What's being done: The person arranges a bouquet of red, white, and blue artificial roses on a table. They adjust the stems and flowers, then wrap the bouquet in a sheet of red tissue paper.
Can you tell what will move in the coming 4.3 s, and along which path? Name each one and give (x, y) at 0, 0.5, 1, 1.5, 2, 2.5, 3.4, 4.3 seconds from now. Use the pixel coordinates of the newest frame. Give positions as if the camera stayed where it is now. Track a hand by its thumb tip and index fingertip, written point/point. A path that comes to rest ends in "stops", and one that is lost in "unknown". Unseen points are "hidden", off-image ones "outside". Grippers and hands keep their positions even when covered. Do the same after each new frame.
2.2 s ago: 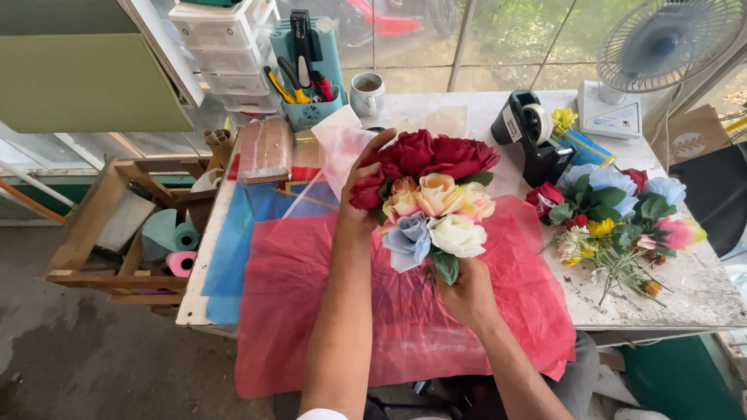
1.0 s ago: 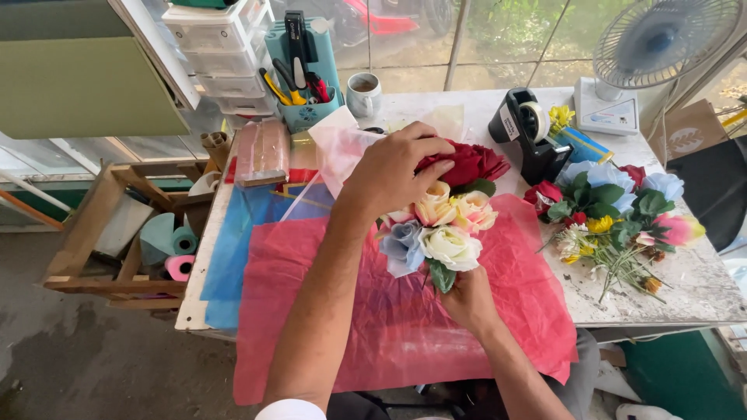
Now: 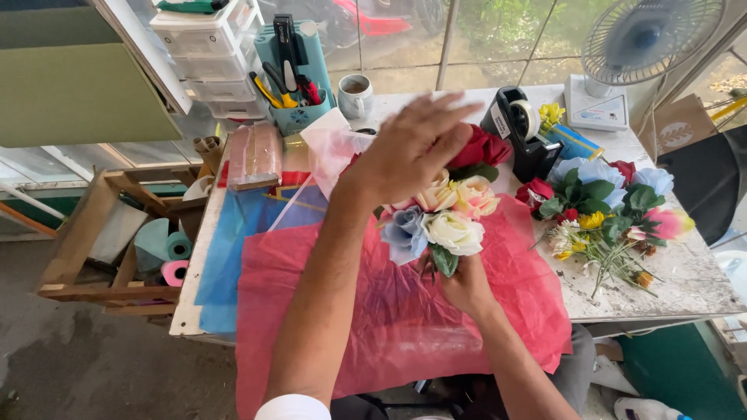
bouquet of artificial roses: (437, 201) (441, 188) (447, 185) (412, 199) (419, 200) (428, 208) (424, 235) (419, 232)
left hand: (472, 128)/(483, 105) (398, 119)/(431, 125) (387, 118)/(394, 105) (322, 147)/(389, 128) (331, 159)/(384, 148) (346, 150)/(390, 147) (372, 253)/(357, 227) (361, 228)/(363, 216)
right hand: (436, 256)/(423, 253) (433, 256)/(422, 253) (438, 259)/(429, 259) (431, 276)/(416, 258) (422, 271)/(414, 242) (410, 272)/(406, 273) (430, 290)/(422, 289) (418, 286)/(414, 289)

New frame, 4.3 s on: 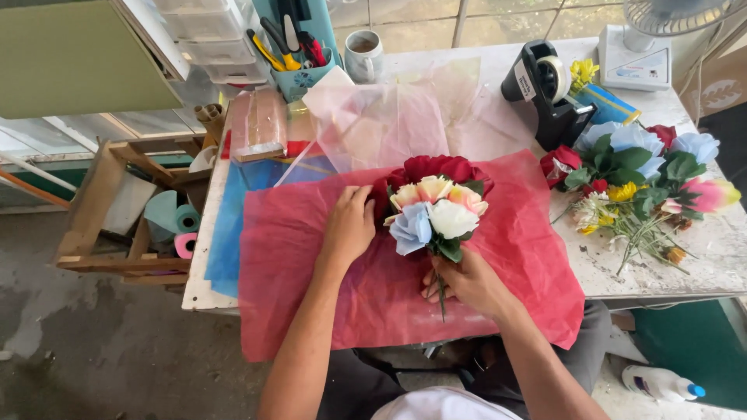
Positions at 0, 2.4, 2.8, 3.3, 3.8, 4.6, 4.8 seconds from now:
bouquet of artificial roses: (434, 205) (428, 190) (428, 190) (433, 187) (423, 148) (476, 117) (465, 120)
large red tissue paper sheet: (406, 259) (406, 259) (404, 250) (411, 253) (404, 218) stops
left hand: (372, 202)/(375, 189) (317, 381)/(322, 365) (385, 325)/(397, 327) (377, 285)/(400, 300) (419, 291)/(417, 303) (424, 186)/(409, 135) (444, 202)/(426, 136)
right hand: (433, 262)/(429, 266) (544, 363)/(537, 345) (457, 293)/(464, 288) (437, 242)/(451, 242) (426, 200)/(439, 202) (459, 173)/(463, 183) (452, 180)/(454, 187)

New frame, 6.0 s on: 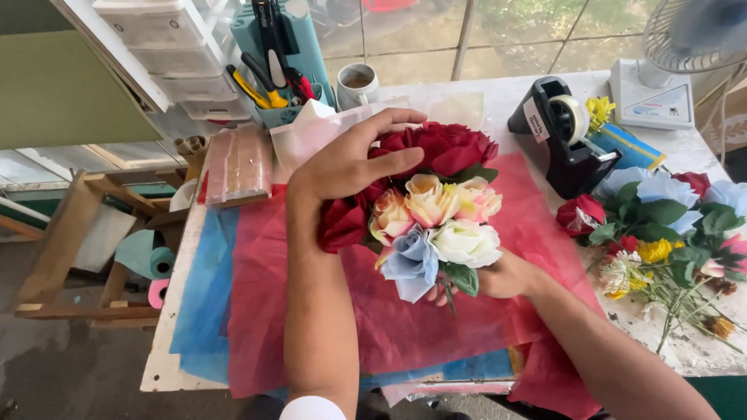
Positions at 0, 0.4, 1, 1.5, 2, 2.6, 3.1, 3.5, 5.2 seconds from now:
bouquet of artificial roses: (426, 204) (432, 207) (443, 198) (460, 206) (471, 177) (496, 155) (492, 160) (490, 161) (431, 188)
left hand: (418, 161)/(428, 120) (432, 150)/(446, 127) (457, 152)/(443, 125) (520, 208)/(511, 152) (468, 185)/(448, 72) (427, 134)/(442, 89) (419, 142)/(435, 98) (420, 137)/(437, 97) unknown
right hand: (465, 251)/(451, 242) (464, 255)/(444, 241) (463, 257)/(431, 238) (468, 253)/(467, 259) (465, 242)/(447, 227) (471, 242)/(460, 228) (470, 240)/(463, 236) (472, 239)/(465, 241) (457, 263)/(461, 269)

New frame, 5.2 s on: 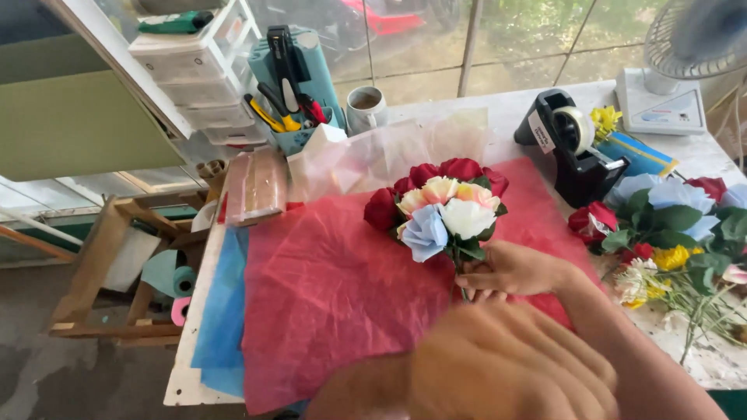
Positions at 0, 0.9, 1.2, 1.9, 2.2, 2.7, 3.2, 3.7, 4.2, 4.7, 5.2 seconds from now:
bouquet of artificial roses: (441, 208) (459, 217) (450, 210) (442, 205) (446, 202) (456, 216) (453, 214) (455, 215) (457, 214) (445, 215) (445, 215)
large red tissue paper sheet: (409, 282) (409, 282) (409, 282) (439, 281) (453, 266) (442, 293) (408, 299) (397, 303) (412, 315) (407, 308) (403, 308)
right hand: (471, 282)/(476, 288) (521, 218)/(525, 202) (526, 217)/(553, 207) (533, 212)/(542, 225) (543, 207)/(549, 234) (546, 288)/(528, 273) (484, 308)/(483, 309) (476, 326)/(468, 316) (464, 325)/(489, 315) (479, 311)/(462, 306) (473, 336)/(477, 324)

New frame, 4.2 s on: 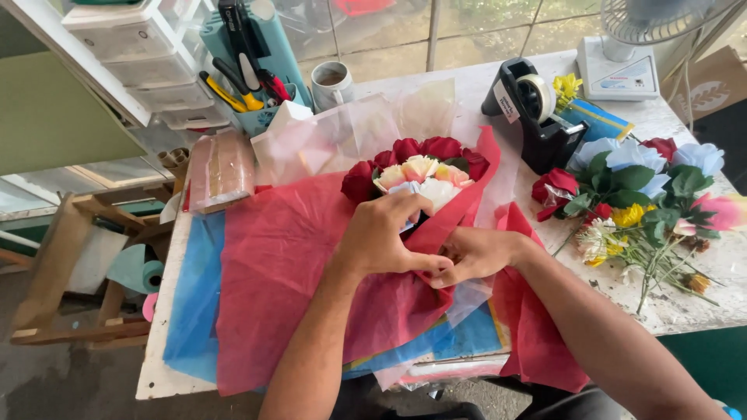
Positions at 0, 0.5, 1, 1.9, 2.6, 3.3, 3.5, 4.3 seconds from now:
bouquet of artificial roses: (423, 181) (412, 184) (412, 184) (412, 184) (412, 184) (420, 204) (435, 200) (414, 224)
large red tissue paper sheet: (376, 275) (372, 274) (369, 273) (366, 268) (361, 275) (368, 274) (374, 277) (398, 291)
left hand: (438, 260)/(431, 211) (409, 238)/(415, 220) (400, 224)/(400, 241) (446, 295)/(422, 283) (451, 305)/(440, 300) (466, 315)/(458, 309) (473, 319)/(458, 308) (444, 340)/(392, 299)
right hand: (432, 287)/(456, 276) (447, 273)/(431, 271) (442, 298)/(447, 287) (470, 241)/(484, 250) (477, 225)/(483, 235) (408, 258)/(421, 197) (429, 238)/(433, 194) (417, 237)/(412, 230)

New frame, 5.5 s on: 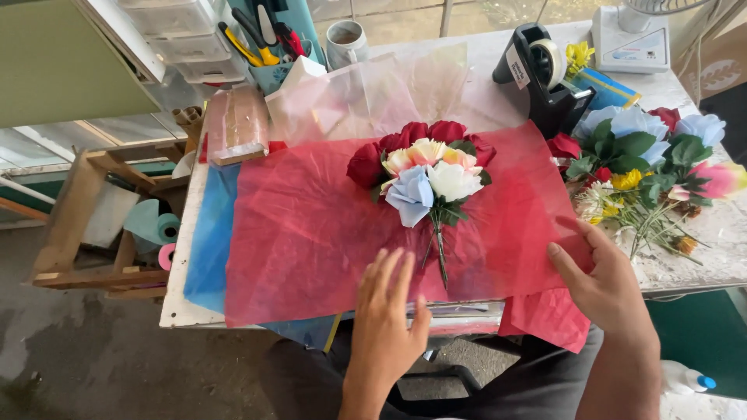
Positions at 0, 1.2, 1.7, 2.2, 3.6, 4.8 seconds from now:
bouquet of artificial roses: (424, 173) (424, 172) (389, 157) (318, 189) (353, 176) (343, 178)
large red tissue paper sheet: (403, 226) (406, 228) (452, 234) (439, 231) (422, 246) (393, 246)
left hand: (423, 298)/(413, 255) (434, 253)/(437, 237) (390, 241)/(406, 224) (336, 267)/(348, 249) (368, 253)/(379, 233) (377, 256)/(376, 235)
right hand: (552, 246)/(554, 219) (567, 251)/(562, 228) (646, 198)/(631, 196) (616, 177)/(600, 181) (579, 251)/(565, 233) (471, 300)/(428, 255)

